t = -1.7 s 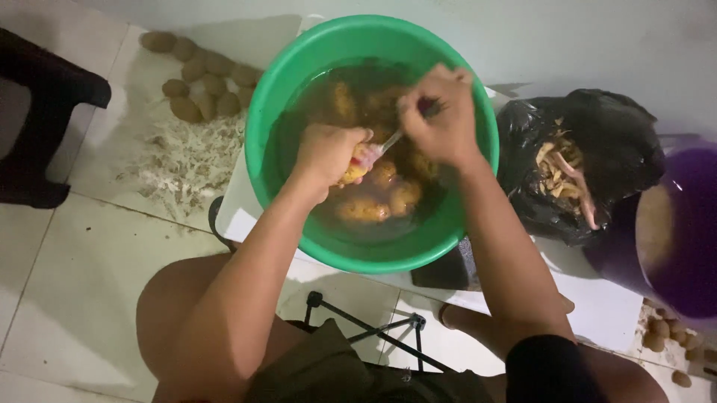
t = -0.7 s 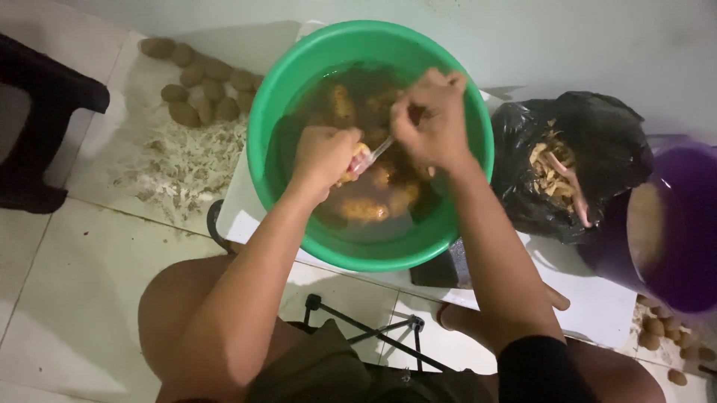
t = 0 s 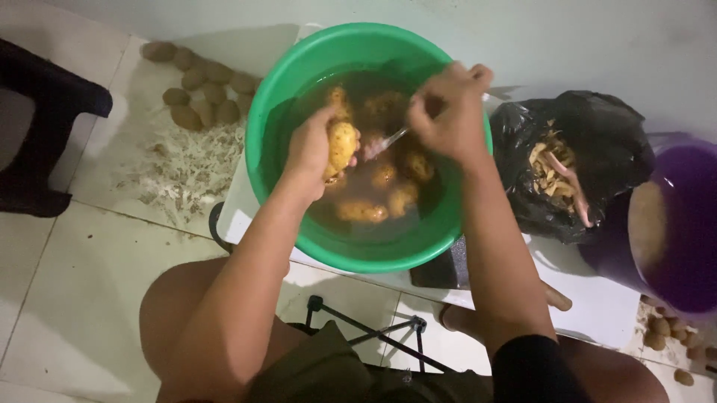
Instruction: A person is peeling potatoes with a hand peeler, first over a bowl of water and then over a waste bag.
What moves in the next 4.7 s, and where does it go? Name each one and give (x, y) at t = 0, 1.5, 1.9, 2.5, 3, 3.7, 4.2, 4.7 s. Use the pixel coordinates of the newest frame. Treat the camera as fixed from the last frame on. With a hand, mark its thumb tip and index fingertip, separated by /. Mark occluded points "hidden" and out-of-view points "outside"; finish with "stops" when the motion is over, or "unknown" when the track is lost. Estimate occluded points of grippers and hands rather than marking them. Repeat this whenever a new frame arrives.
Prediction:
red and white toothbrush: (398, 134) (396, 123) (392, 124) (381, 140) (372, 157) (409, 121) (389, 124) (367, 151)
left hand: (335, 105)/(355, 132) (344, 112)/(354, 129) (342, 112)/(356, 130) (330, 102)/(360, 115) (346, 107)/(359, 117) (342, 102)/(360, 126) (348, 116)/(356, 137) (344, 116)/(357, 142)
right hand: (418, 99)/(421, 112) (421, 86)/(425, 103) (409, 95)/(413, 110) (405, 99)/(406, 111) (384, 120)/(390, 132) (429, 91)/(431, 102) (410, 88)/(417, 102) (375, 113)/(388, 130)

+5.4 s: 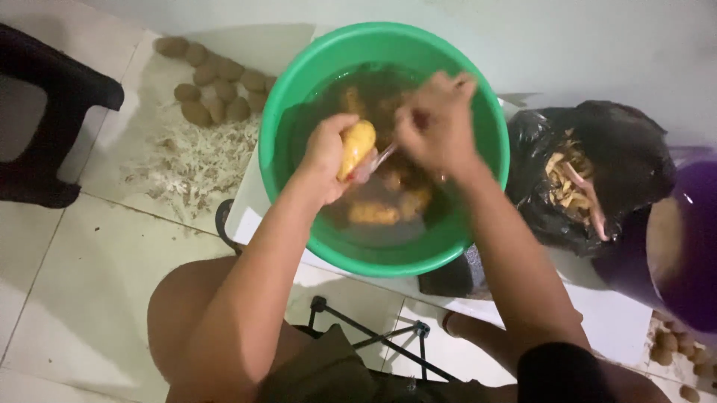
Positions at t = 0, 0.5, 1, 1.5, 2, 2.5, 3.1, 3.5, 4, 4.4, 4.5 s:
yellow potato: (356, 148) (353, 148) (371, 152) (369, 150) (366, 145) (350, 139) (348, 142) (350, 140) (347, 136) (358, 139) (360, 147)
red and white toothbrush: (388, 151) (388, 166) (400, 146) (395, 147) (391, 151) (389, 154) (398, 142) (389, 153) (416, 147) (417, 185) (429, 181)
left hand: (357, 114)/(369, 141) (364, 105)/(363, 123) (368, 121)/(385, 133) (363, 121)/(378, 132) (362, 124)/(381, 134) (333, 122)/(355, 118) (331, 123)/(351, 120) (337, 123)/(356, 121) (325, 106)/(353, 101) (369, 120)/(364, 101) (370, 123)/(373, 109)
right hand: (395, 115)/(404, 121) (388, 145)/(405, 144) (417, 101)/(418, 119) (421, 103)/(427, 121) (406, 112)/(409, 127) (407, 109)/(420, 127) (418, 100)/(424, 112) (405, 110)/(411, 126) (431, 128)/(449, 133) (428, 182)/(437, 174) (450, 176)/(461, 176)

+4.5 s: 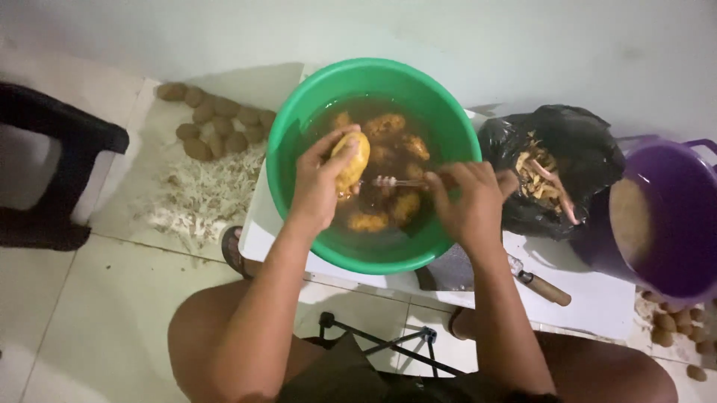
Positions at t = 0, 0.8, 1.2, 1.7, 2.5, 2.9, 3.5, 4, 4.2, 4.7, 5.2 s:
yellow potato: (350, 160) (355, 163) (357, 164) (364, 167) (359, 159) (358, 160) (362, 162) (358, 159) (355, 158) (356, 156) (351, 154)
red and white toothbrush: (412, 184) (403, 144) (393, 146) (400, 145) (393, 154) (400, 137) (402, 130) (392, 144) (394, 143) stops
left hand: (356, 139)/(357, 128) (304, 132)/(368, 151) (313, 137)/(370, 149) (374, 180)/(375, 152) (364, 175)/(361, 144) (369, 175)/(362, 143) (371, 178)/(364, 145) (372, 178)/(362, 145) (370, 175)/(361, 142) stops
right hand: (429, 178)/(438, 177) (411, 125)/(422, 131) (401, 126)/(410, 138) (412, 122)/(419, 135) (400, 132)/(408, 146) (419, 115)/(427, 129) (418, 113)/(429, 128) (402, 122)/(409, 138) (408, 120)/(413, 137) (412, 115)/(416, 130) (415, 116)/(419, 130)

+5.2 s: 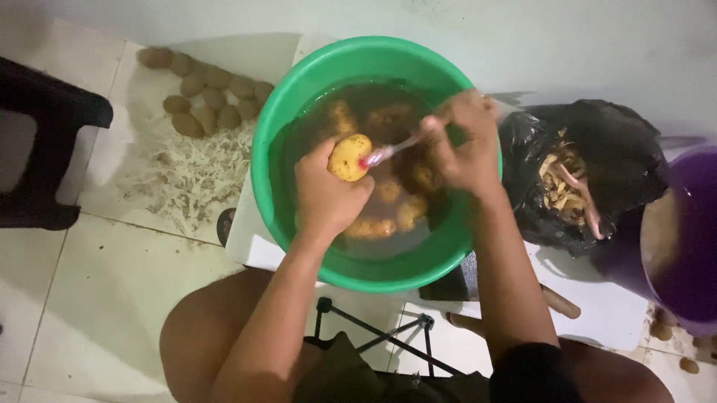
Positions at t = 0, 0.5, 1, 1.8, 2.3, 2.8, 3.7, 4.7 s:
yellow potato: (350, 158) (329, 154) (343, 157) (349, 174) (346, 169) (323, 131) (349, 129) (344, 137)
red and white toothbrush: (406, 144) (400, 144) (418, 147) (405, 150) (377, 181) (415, 120) (440, 176) hidden
left hand: (369, 181)/(360, 144) (311, 125)/(343, 138) (331, 128)/(332, 129) (341, 132)/(370, 134) (333, 134)/(359, 145) (354, 139)/(320, 92) (372, 143)/(350, 96) (365, 148)/(339, 107)
right hand: (427, 117)/(431, 134) (415, 125)/(429, 136) (436, 121)/(441, 138) (427, 121)/(431, 137) (381, 158)/(391, 169) (433, 115)/(444, 113) (463, 198)/(454, 183) (369, 291)/(364, 283)

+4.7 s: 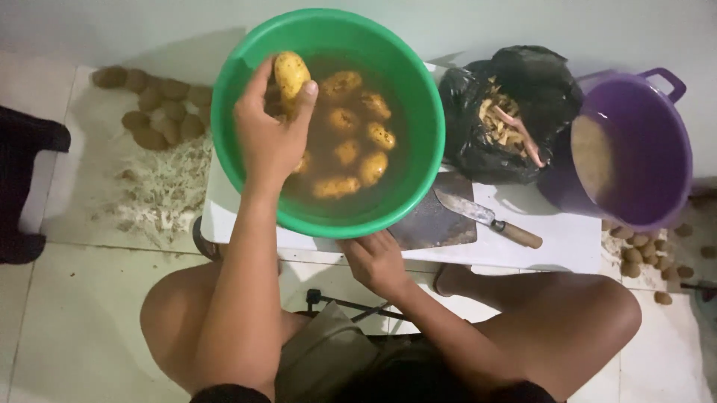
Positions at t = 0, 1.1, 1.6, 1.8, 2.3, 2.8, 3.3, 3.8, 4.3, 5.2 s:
yellow potato: (291, 81) (353, 95) (420, 99) (488, 91) (498, 100) (495, 119) (523, 112) (527, 108) (505, 110) (520, 96)
pink hand peeler: (519, 130) (519, 130) (519, 130) (510, 106) (572, 88) (556, 111) (549, 111) (543, 110) (549, 104) (541, 109)
black plastic bag of peels: (509, 115) (561, 104) (619, 93) stops
left hand: (311, 84)/(283, 56) (365, 94)/(349, 75) (423, 89)/(417, 72) (493, 78)/(491, 68) (501, 77)/(504, 88) (499, 95)/(498, 101) (523, 93)/(525, 98) (524, 88)/(529, 99) (504, 87)/(502, 93) (521, 74)/(515, 86)
right hand: (344, 239)/(338, 232) (483, 122)/(486, 100) (549, 124)/(549, 117) (505, 126)/(521, 108) (577, 108)/(574, 102) (579, 124)/(579, 104) (571, 129)/(568, 110) (554, 134)/(560, 110) (561, 129)/(571, 100) (551, 136)/(557, 106)

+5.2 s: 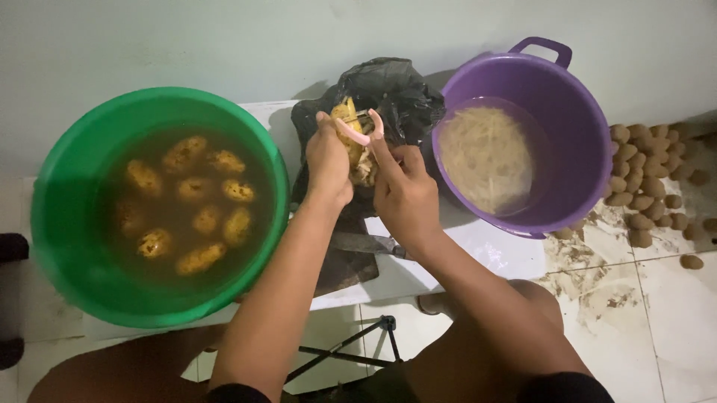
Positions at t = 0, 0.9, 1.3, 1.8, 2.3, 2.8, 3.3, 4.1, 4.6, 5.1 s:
yellow potato: (346, 130) (337, 130) (335, 133) (350, 150) (337, 155) (339, 151) (351, 156) (327, 140) (330, 142) (331, 158)
pink hand peeler: (371, 138) (366, 166) (363, 164) (362, 151) (367, 163) (367, 165) (371, 146) (356, 174) (357, 166) (373, 146)
left hand: (323, 113)/(347, 118) (308, 116)/(331, 118) (306, 121)/(328, 122) (338, 141)/(345, 146) (312, 137)/(329, 138) (314, 140)/(331, 151) (329, 139)/(341, 149) (305, 126)/(332, 129) (306, 136)/(320, 136) (308, 144)/(329, 155)
right hand: (391, 163)/(373, 135) (375, 188)/(366, 166) (375, 181)/(366, 161) (368, 164)/(363, 145) (375, 176)/(371, 163) (372, 180)/(368, 168) (384, 159)/(375, 154) (362, 192)/(358, 190) (365, 182)/(361, 181) (387, 164)/(380, 162)

